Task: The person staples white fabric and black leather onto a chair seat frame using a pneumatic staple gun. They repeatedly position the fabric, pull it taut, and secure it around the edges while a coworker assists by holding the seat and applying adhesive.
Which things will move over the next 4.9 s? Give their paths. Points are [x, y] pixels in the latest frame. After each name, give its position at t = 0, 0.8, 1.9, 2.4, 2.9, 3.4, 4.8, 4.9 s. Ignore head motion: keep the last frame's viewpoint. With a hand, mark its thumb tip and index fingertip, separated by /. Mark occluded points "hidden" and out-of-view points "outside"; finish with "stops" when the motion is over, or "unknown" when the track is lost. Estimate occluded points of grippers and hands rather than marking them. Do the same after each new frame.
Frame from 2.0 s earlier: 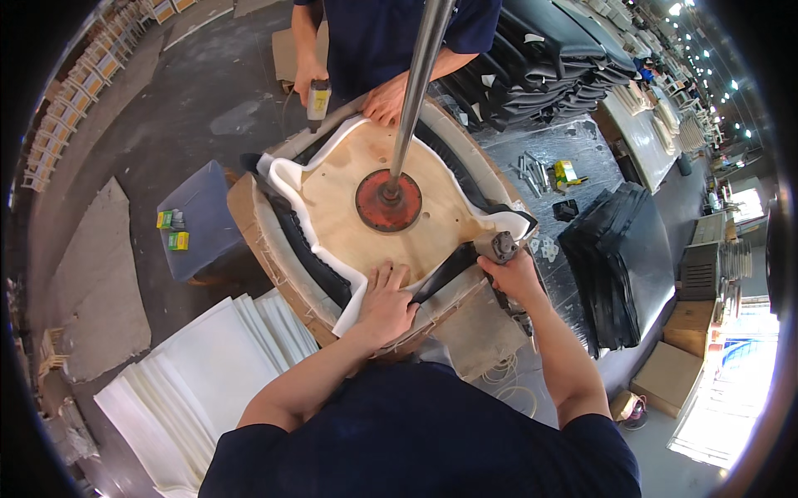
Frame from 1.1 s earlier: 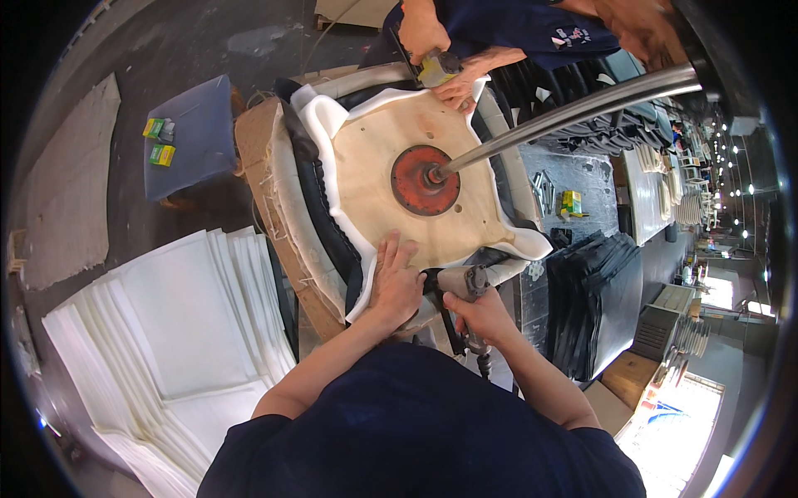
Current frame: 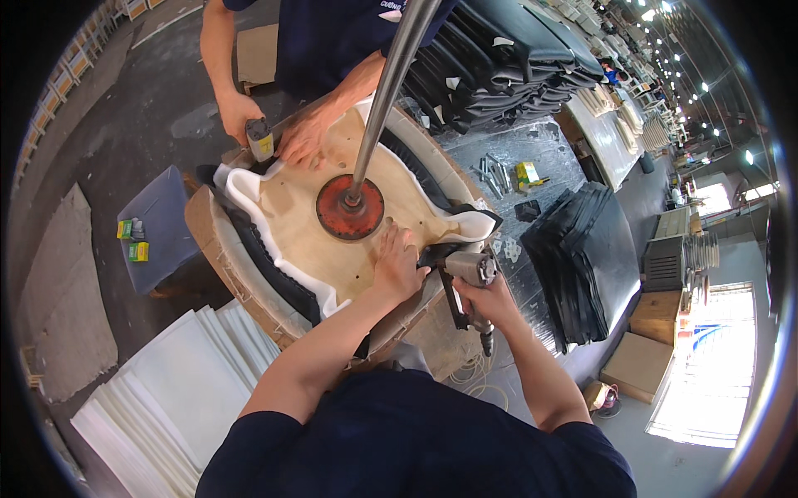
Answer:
pneumatic staple gun: [471, 274] [459, 251] [454, 252] [445, 257] [443, 261] [441, 269] [430, 273] [432, 272]
left hand: [426, 269]/[416, 256] [426, 259]/[423, 255] [421, 269]/[413, 266] [416, 268]/[408, 266] [414, 273]/[407, 266] [410, 276]/[407, 272] [396, 279]/[397, 272] [395, 279]/[397, 272]
right hand: [452, 281]/[454, 280] [441, 262]/[448, 261] [436, 267]/[445, 265] [425, 271]/[436, 269] [423, 277]/[437, 278] [424, 286]/[433, 285] [411, 294]/[423, 291] [412, 294]/[423, 292]

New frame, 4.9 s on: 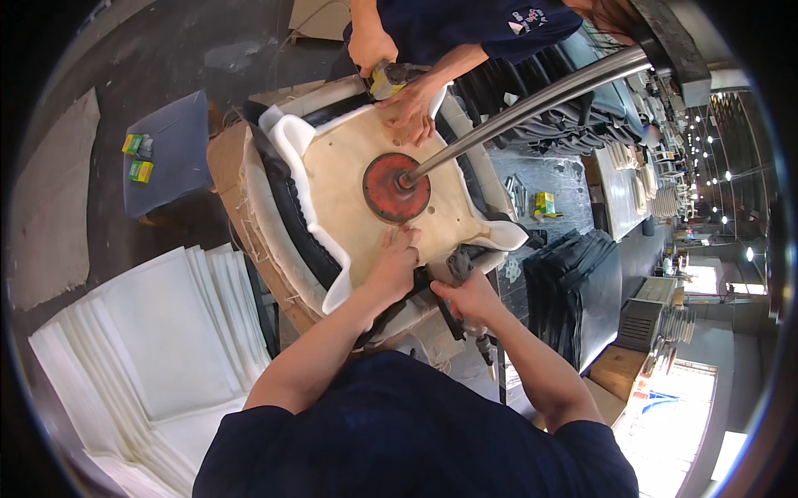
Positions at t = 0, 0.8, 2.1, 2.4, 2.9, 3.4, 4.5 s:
pneumatic staple gun: [456, 270] [447, 269] [502, 326] [494, 323] [496, 320] [522, 268] [520, 245]
left hand: [414, 266]/[417, 260] [413, 257]/[414, 256] [404, 315]/[409, 284] [399, 317]/[404, 288] [412, 313]/[422, 298] [443, 313]/[447, 290] [463, 295]/[461, 269]
right hand: [433, 287]/[442, 286] [424, 284]/[435, 288] [489, 315]/[493, 316] [480, 312]/[480, 314] [484, 312]/[487, 313] [508, 267]/[510, 268] [557, 186]/[554, 178]

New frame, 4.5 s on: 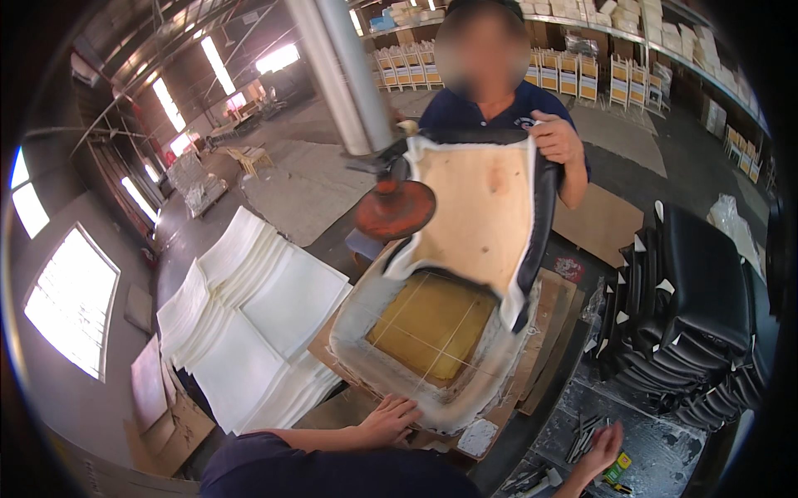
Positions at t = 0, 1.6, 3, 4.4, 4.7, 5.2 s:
left hand: [409, 432]/[424, 410] [454, 454]/[479, 430] [426, 430]/[448, 421] outside outside outside

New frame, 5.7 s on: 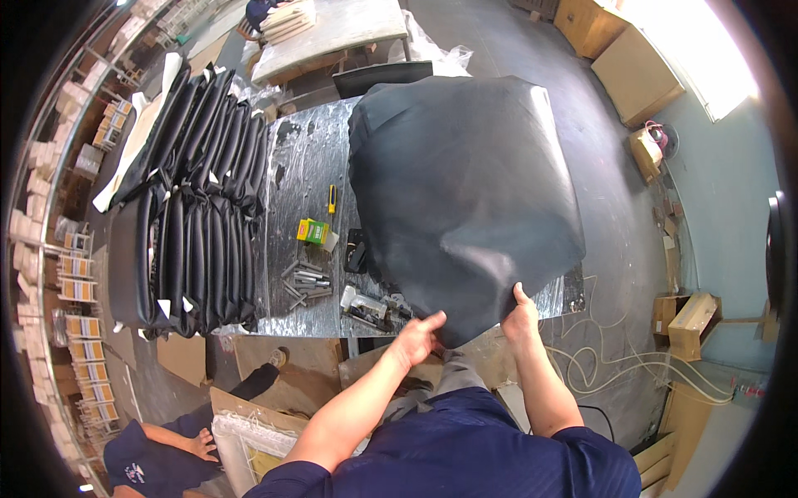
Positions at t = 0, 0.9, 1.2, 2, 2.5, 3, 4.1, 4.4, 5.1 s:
black leather sheet: [471, 205] [468, 205] [469, 206] [466, 208] [472, 207] [470, 206] [473, 206] [473, 205] [490, 183]
left hand: [442, 310]/[448, 306] [395, 258]/[397, 248] [384, 249]/[386, 242] [377, 246]/[384, 245] [394, 253]/[391, 249] [397, 252]/[391, 246] [391, 250]/[392, 251] [392, 253]/[390, 252] [474, 293]/[464, 280]
right hand: [518, 278]/[506, 275] [530, 290]/[525, 287] [528, 291]/[523, 289] [528, 291]/[524, 293] [529, 291]/[527, 290] [527, 292]/[523, 291] [526, 293]/[524, 291] [528, 292]/[527, 291] [490, 293]/[484, 271]

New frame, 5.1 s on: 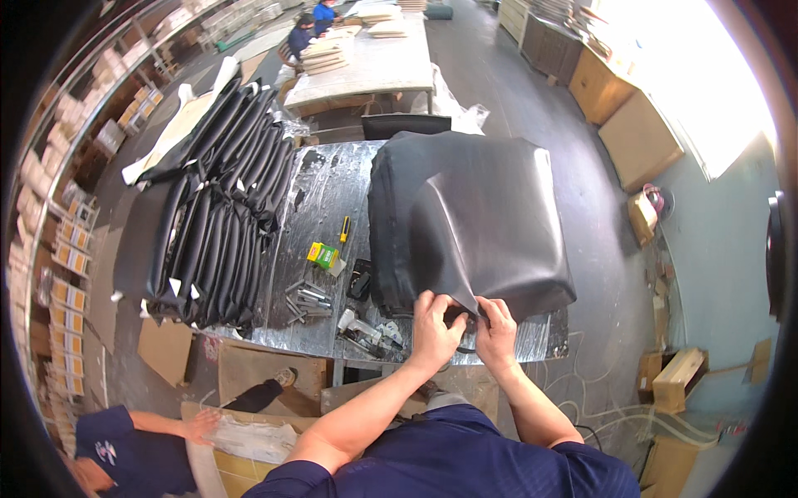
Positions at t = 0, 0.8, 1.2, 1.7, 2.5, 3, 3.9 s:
black leather sheet: [484, 224] hidden hidden outside outside outside outside
left hand: [463, 318]/[455, 306] outside outside outside outside outside outside
right hand: [476, 319]/[472, 299] [449, 393]/[421, 394] [308, 439]/[286, 456] [204, 479]/[197, 480] [169, 433]/[156, 422] [272, 421]/[274, 411] [265, 491]/[251, 487]

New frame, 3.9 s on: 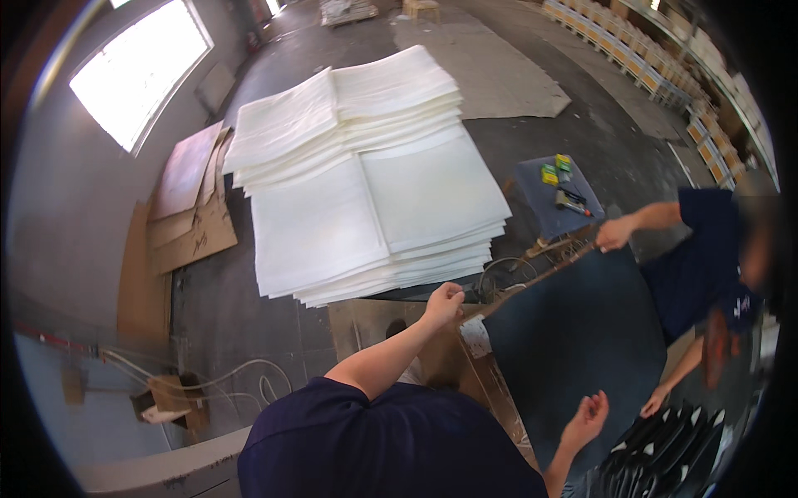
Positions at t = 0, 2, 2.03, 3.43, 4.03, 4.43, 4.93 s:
plywood seat board with white foam: [318, 227] [292, 206] [291, 207] [305, 169] [298, 71] [374, 62] [402, 38]
left hand: [465, 291]/[463, 288] [300, 242]/[308, 248] [301, 245]/[307, 251] [312, 310]/[307, 308] [224, 147]/[236, 145] [312, 161]/[325, 154] [310, 137]/[333, 135]
right hand: [587, 400]/[600, 393] [447, 301]/[449, 299] [445, 298]/[447, 294] [349, 149]/[348, 140] outside outside [587, 91]/[573, 87]

